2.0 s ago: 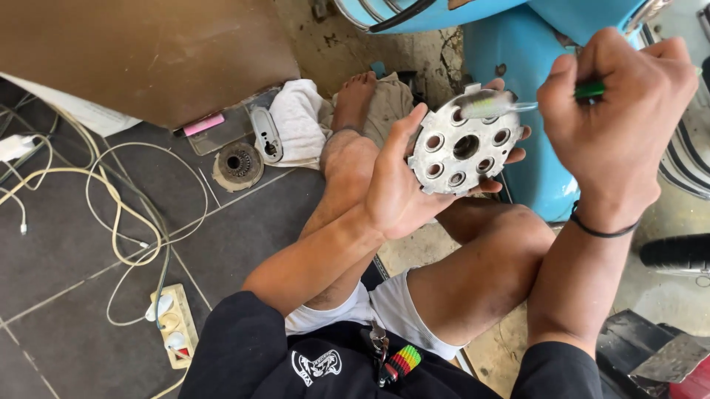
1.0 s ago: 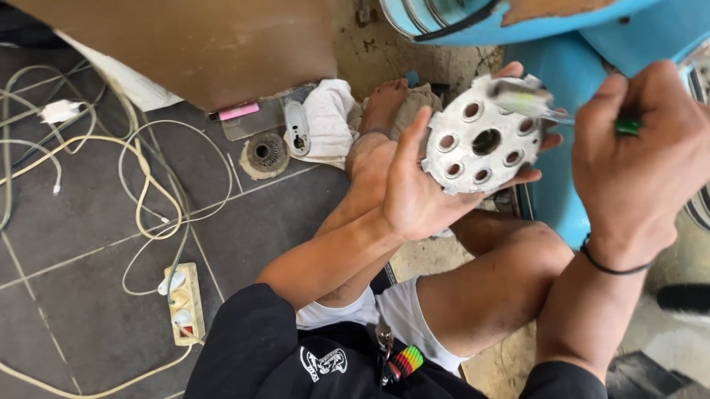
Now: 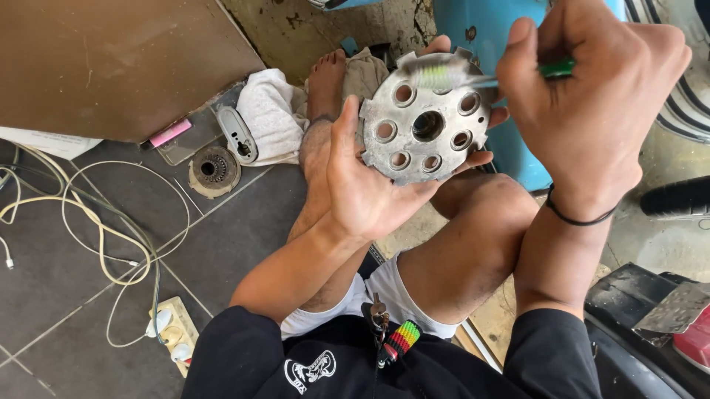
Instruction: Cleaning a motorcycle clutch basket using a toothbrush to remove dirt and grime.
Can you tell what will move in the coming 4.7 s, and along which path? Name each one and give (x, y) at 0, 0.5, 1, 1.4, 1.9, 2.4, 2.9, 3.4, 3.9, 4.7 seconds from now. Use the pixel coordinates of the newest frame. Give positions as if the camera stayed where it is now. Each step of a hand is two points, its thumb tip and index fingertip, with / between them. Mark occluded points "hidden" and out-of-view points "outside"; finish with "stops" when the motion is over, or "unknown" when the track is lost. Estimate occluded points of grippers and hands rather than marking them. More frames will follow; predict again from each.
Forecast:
round metal clutch basket: (426, 120) (426, 116) (406, 102) (391, 100) (391, 101) (389, 102) (401, 107) (403, 106) (419, 113) (423, 119)
green and clear toothbrush: (505, 76) (472, 97) (482, 89) (469, 96) (464, 100) (459, 115) (431, 161) (458, 125) (469, 107) (445, 156)
left hand: (355, 93)/(444, 47) (354, 95)/(431, 64) (334, 82)/(408, 28) (319, 77)/(377, 24) (315, 87)/(391, 22) (316, 85)/(393, 24) (327, 97)/(398, 62) (331, 94)/(405, 60) (342, 92)/(421, 72) (336, 94)/(420, 100)
right hand: (523, 19)/(550, 63) (482, 44)/(510, 84) (451, 103)/(483, 76) (490, 120)/(457, 65) (483, 114)/(444, 68) (494, 135)/(437, 94) (471, 188)/(403, 152) (480, 150)/(431, 108) (502, 132)/(446, 97) (489, 173)/(420, 145)

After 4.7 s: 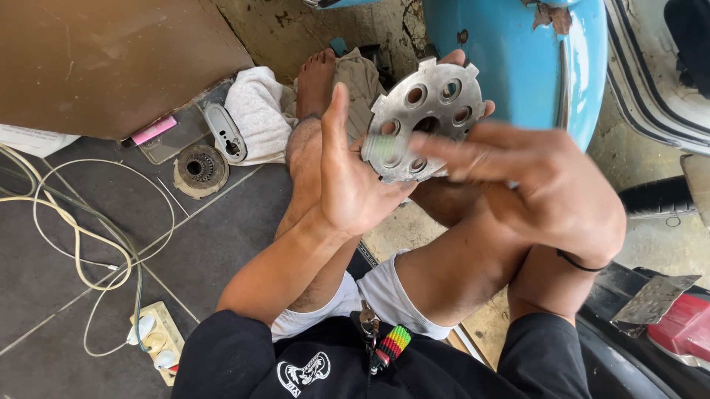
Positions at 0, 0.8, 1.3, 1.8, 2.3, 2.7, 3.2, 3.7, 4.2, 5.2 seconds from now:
round metal clutch basket: (424, 120) (422, 119) (419, 117) (403, 108) (434, 72) (384, 99) (379, 99) (377, 100) (392, 102) (402, 109)
green and clear toothbrush: (444, 157) (443, 157) (472, 123) (455, 110) (521, 76) (468, 93) (482, 119) (471, 144) (489, 110) (525, 103)
left hand: (337, 92)/(421, 101) (336, 92)/(425, 83) (338, 94)/(438, 77) (375, 146)/(406, 48) (357, 141)/(358, 30) (306, 83)/(363, 48) (306, 79)/(398, 25) (309, 81)/(392, 28) (331, 78)/(415, 32) (342, 91)/(418, 51)
right hand: (486, 176)/(420, 146) (485, 182)/(417, 149) (471, 139)/(450, 102) (404, 162)/(426, 67) (484, 78)/(471, 67) (433, 108)/(424, 90) (463, 131)/(465, 126) (461, 157)/(448, 143) (484, 82)/(476, 114) (538, 55)/(566, 94)

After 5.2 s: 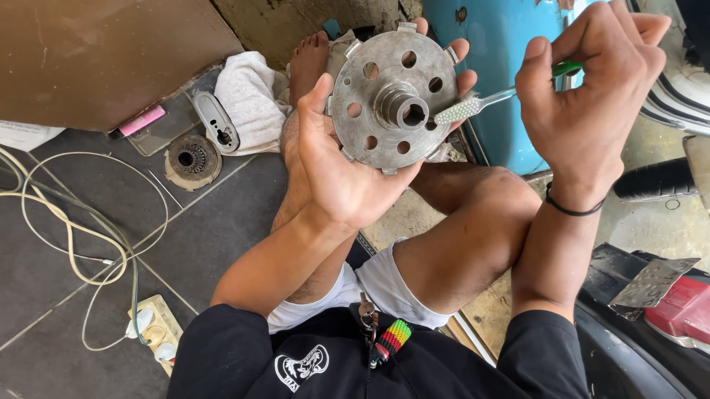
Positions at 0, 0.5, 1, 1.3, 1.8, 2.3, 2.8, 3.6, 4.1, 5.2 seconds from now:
round metal clutch basket: (393, 98) (392, 96) (389, 97) (391, 94) (389, 95) (386, 91) (387, 93) (388, 91) (386, 91) (380, 89)
green and clear toothbrush: (521, 89) (506, 95) (480, 117) (511, 95) (493, 101) (476, 110) (487, 101) (477, 110) (478, 109) (508, 87)
left hand: (328, 80)/(409, 35) (331, 76)/(417, 24) (324, 77)/(411, 22) (329, 75)/(411, 25) (325, 75)/(411, 21) (321, 69)/(408, 17) (323, 71)/(409, 19) (322, 69)/(412, 17) (323, 70)/(408, 19) (315, 69)/(398, 17)
right hand: (535, 37)/(565, 78) (524, 64)/(535, 73) (478, 84)/(501, 102) (525, 56)/(548, 84) (497, 57)/(524, 91) (479, 69)/(502, 96) (487, 57)/(510, 89) (478, 67)/(502, 99) (482, 68)/(502, 96) (520, 37)/(541, 82)

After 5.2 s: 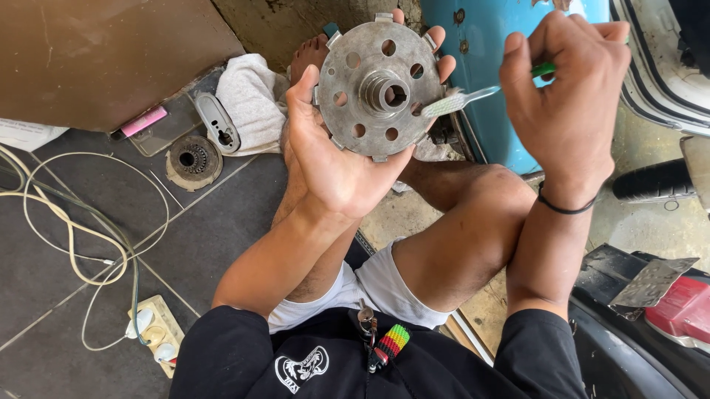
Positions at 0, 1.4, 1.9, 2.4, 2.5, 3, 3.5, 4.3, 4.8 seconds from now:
green and clear toothbrush: (506, 85) (505, 81) (494, 89) (486, 93) (478, 99) (500, 84) (479, 101) (459, 122) (472, 104)
right hand: (517, 35)/(538, 80) (512, 32)/(534, 79) (497, 44)/(517, 79) (485, 53)/(503, 81) (478, 59)/(498, 86) (509, 38)/(525, 78) (484, 60)/(499, 89) (463, 77)/(481, 108) (480, 61)/(495, 85)

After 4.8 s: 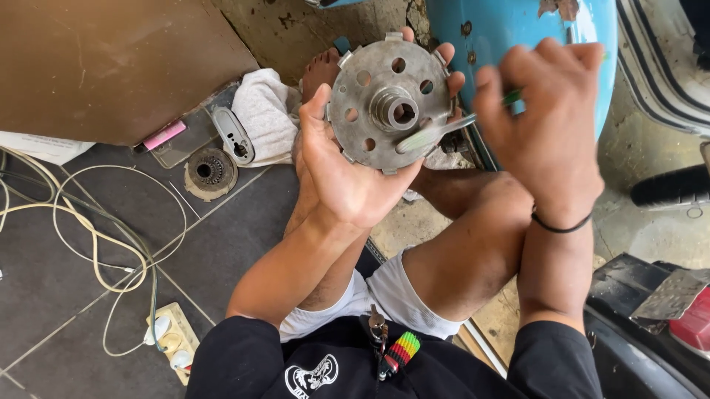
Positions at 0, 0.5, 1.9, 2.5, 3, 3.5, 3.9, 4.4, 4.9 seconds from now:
round metal clutch basket: (389, 104) (391, 102) (389, 105) (391, 105) (391, 106) (393, 106) (399, 109) (413, 113) (409, 113)
green and clear toothbrush: (481, 113) (508, 96) (495, 104) (508, 97) (470, 115) (505, 92) (483, 113) (496, 109) (521, 101)
left hand: (325, 89)/(407, 33) (327, 87)/(406, 33) (326, 92)/(403, 35) (327, 90)/(406, 35) (329, 92)/(406, 34) (333, 93)/(409, 37) (338, 98)/(414, 38) (353, 95)/(437, 42) (351, 97)/(432, 44)
right hand: (489, 71)/(505, 95) (520, 53)/(532, 89) (499, 71)/(512, 93) (517, 59)/(531, 85) (472, 76)/(492, 103) (518, 51)/(539, 86) (494, 73)/(506, 98) (507, 70)/(524, 101) (533, 47)/(551, 96)

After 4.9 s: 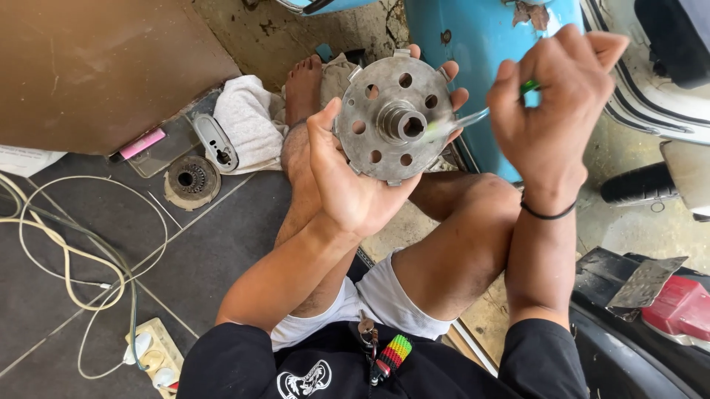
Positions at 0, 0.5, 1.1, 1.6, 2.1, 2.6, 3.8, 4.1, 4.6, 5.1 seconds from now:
round metal clutch basket: (394, 117) (381, 109) (371, 114) (393, 133) (367, 111) (350, 108) (335, 105) (352, 106) (362, 109) (373, 109)
green and clear toothbrush: (499, 104) (525, 82) (432, 128) (463, 127) (449, 123) (423, 130) (432, 138) (450, 131) (461, 127) (451, 136)
left hand: (338, 103)/(414, 51) (320, 89)/(395, 41) (304, 113)/(380, 40) (335, 112)/(426, 65) (302, 102)/(381, 35) (287, 106)/(351, 30) (273, 106)/(328, 36) (290, 98)/(351, 37) (302, 102)/(365, 43) (315, 114)/(373, 38)
right hand: (509, 54)/(527, 99) (548, 36)/(532, 77) (447, 164)/(426, 106) (501, 155)/(451, 113) (476, 144)/(440, 101) (442, 151)/(410, 102) (448, 155)/(413, 113) (459, 145)/(427, 105) (449, 133)/(432, 116) (432, 151)/(433, 135)

